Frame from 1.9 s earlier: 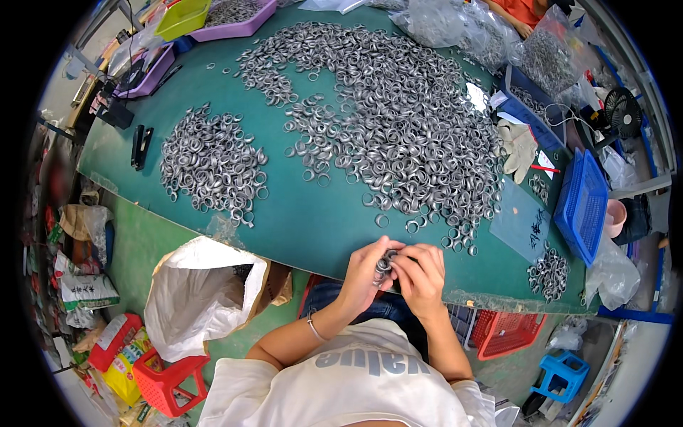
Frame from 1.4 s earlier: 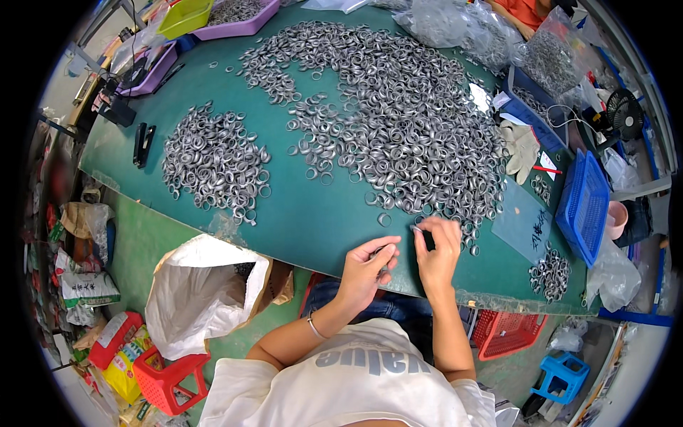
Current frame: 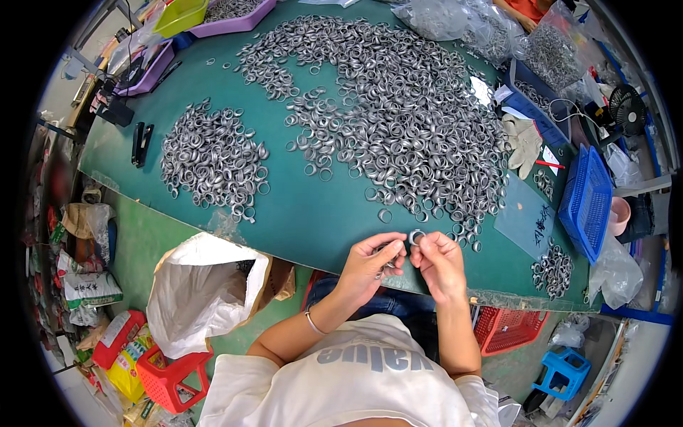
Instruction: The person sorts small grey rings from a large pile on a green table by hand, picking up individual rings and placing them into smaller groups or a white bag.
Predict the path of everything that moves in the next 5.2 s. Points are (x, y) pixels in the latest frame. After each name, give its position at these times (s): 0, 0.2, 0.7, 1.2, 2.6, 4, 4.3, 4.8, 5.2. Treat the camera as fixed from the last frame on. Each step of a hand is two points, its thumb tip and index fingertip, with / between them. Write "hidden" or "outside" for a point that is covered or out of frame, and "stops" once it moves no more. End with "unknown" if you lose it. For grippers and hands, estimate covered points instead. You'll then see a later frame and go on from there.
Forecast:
handful of grey rings: (386, 263) (390, 267) (382, 260) (383, 260) (386, 264) (385, 257) (384, 259) (385, 273) (384, 285)
grey ring: hidden hidden hidden hidden hidden (411, 238) (412, 243) (419, 269) (421, 289)
left hand: (396, 242)/(405, 237) (397, 241)/(409, 241) (396, 246)/(404, 237) (389, 241)/(400, 241) (395, 237)/(407, 237) (398, 245)/(406, 234) (398, 248)/(406, 238) (404, 273)/(412, 265) (408, 288)/(417, 283)
right hand: (420, 242)/(418, 241) (407, 257)/(409, 249) (418, 229)/(416, 231) (421, 202)/(426, 205) (399, 254)/(400, 246) (417, 244)/(412, 241) (416, 252)/(413, 247) (423, 278)/(420, 279) (417, 299)/(422, 293)

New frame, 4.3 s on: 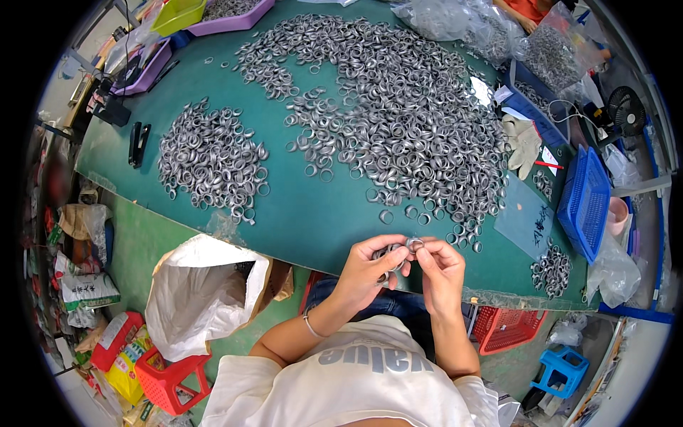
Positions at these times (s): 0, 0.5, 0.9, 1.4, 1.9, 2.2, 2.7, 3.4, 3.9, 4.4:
handful of grey rings: (386, 260) (388, 275) (388, 287) (387, 271) (381, 279) (384, 278) (375, 274) (388, 280) (392, 274) (393, 268)
grey ring: (414, 244) (423, 270) (425, 291) (433, 272) hidden hidden hidden hidden hidden hidden
grey ring: hidden hidden hidden hidden hidden hidden hidden (440, 233) (420, 253) hidden
left hand: (401, 250)/(408, 240) (408, 275)/(416, 266) (412, 290)/(421, 285) (404, 272)/(413, 266) (392, 256)/(400, 253) (394, 258)/(398, 254) (386, 254)/(389, 250) (400, 261)/(405, 252) (408, 264)/(414, 252) (406, 268)/(413, 255)
right hand: (419, 253)/(416, 248) (427, 280)/(423, 280) (420, 301)/(425, 295) (432, 281)/(435, 276) (538, 133)/(531, 128) (464, 187)/(472, 166) (417, 228)/(431, 201) (451, 233)/(437, 238) (431, 260)/(417, 265) (437, 228)/(444, 216)

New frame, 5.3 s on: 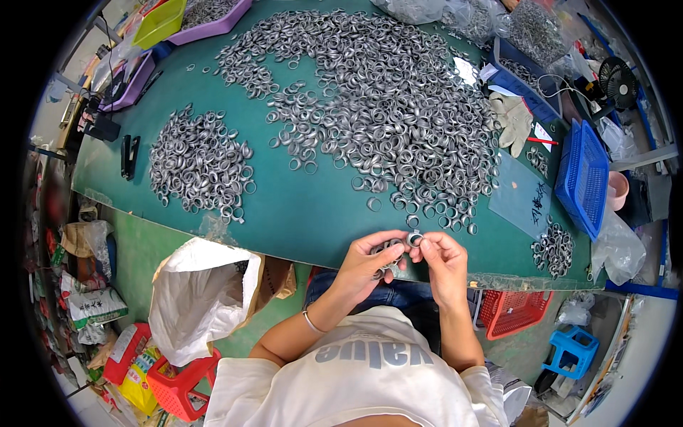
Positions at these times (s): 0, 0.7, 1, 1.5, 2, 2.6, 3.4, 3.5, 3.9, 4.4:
handful of grey rings: (387, 258) (382, 258) (385, 258) (387, 262) (388, 264) (384, 277) (382, 284) (382, 284) (387, 285) (384, 272)
grey ring: hidden hidden (417, 224) (413, 246) (411, 261) (411, 279) (411, 291) (411, 291) (420, 287) (412, 269)
left hand: (398, 245)/(405, 235) (388, 241)/(395, 237) (390, 241)/(396, 236) (396, 250)/(404, 238) (398, 266)/(408, 250) (396, 284)/(406, 270) (396, 292)/(409, 275) (397, 292)/(409, 275) (399, 296)/(412, 281) (398, 277)/(410, 259)
right hand: (420, 245)/(416, 241) (435, 203)/(436, 198) (424, 232)/(427, 227) (417, 256)/(420, 250) (414, 273)/(418, 265) (409, 291)/(416, 284) (411, 303)/(410, 295) (411, 303)/(410, 295) (428, 292)/(423, 292) (412, 282)/(412, 281)

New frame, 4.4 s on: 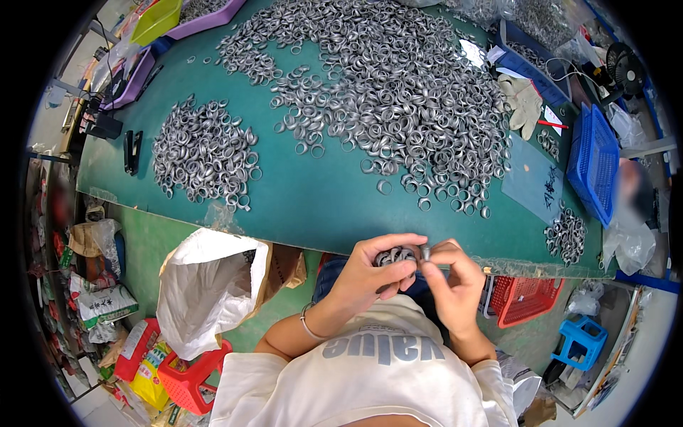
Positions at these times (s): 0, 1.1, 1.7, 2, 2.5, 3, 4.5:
left hand: (410, 262)/(422, 243) (275, 177)/(272, 165) (311, 154)/(293, 127) (333, 110)/(307, 95) (371, 113)/(349, 97) (398, 153)/(391, 124) (448, 244)/(451, 234)
right hand: (424, 268)/(425, 266) (419, 245)/(421, 235) (342, 201)/(331, 168) (366, 176)/(358, 153) (390, 166)/(382, 145) (425, 173)/(415, 158) (449, 247)/(453, 241)

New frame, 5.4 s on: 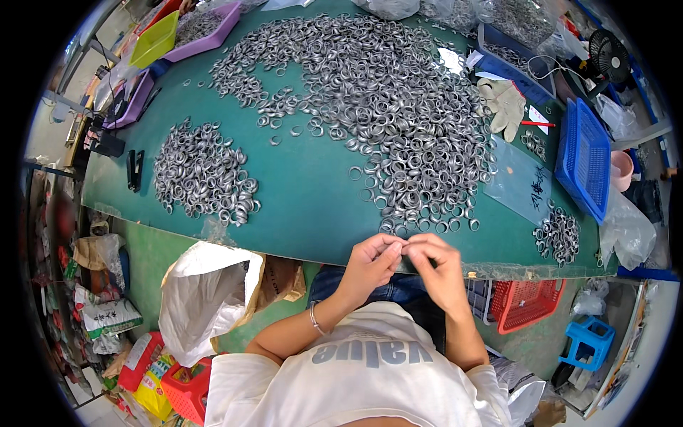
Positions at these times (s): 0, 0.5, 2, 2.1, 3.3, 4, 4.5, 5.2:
handful of grey rings: hidden (385, 264) (388, 251) (388, 251) (384, 259) (388, 244) (392, 260) (396, 249)
left hand: (396, 248)/(405, 244) (393, 246)/(402, 233) (392, 236)/(404, 235) (392, 237)/(404, 237) (394, 238)/(406, 231) (395, 235)/(398, 236) (396, 237)/(408, 240) (401, 232)/(413, 232)
right hand: (411, 248)/(411, 242) (427, 217)/(422, 220) (436, 211)/(435, 201) (439, 204)/(437, 193) (438, 220)/(442, 214) (412, 231)/(411, 233) (453, 206)/(457, 205) (442, 199)/(448, 190)

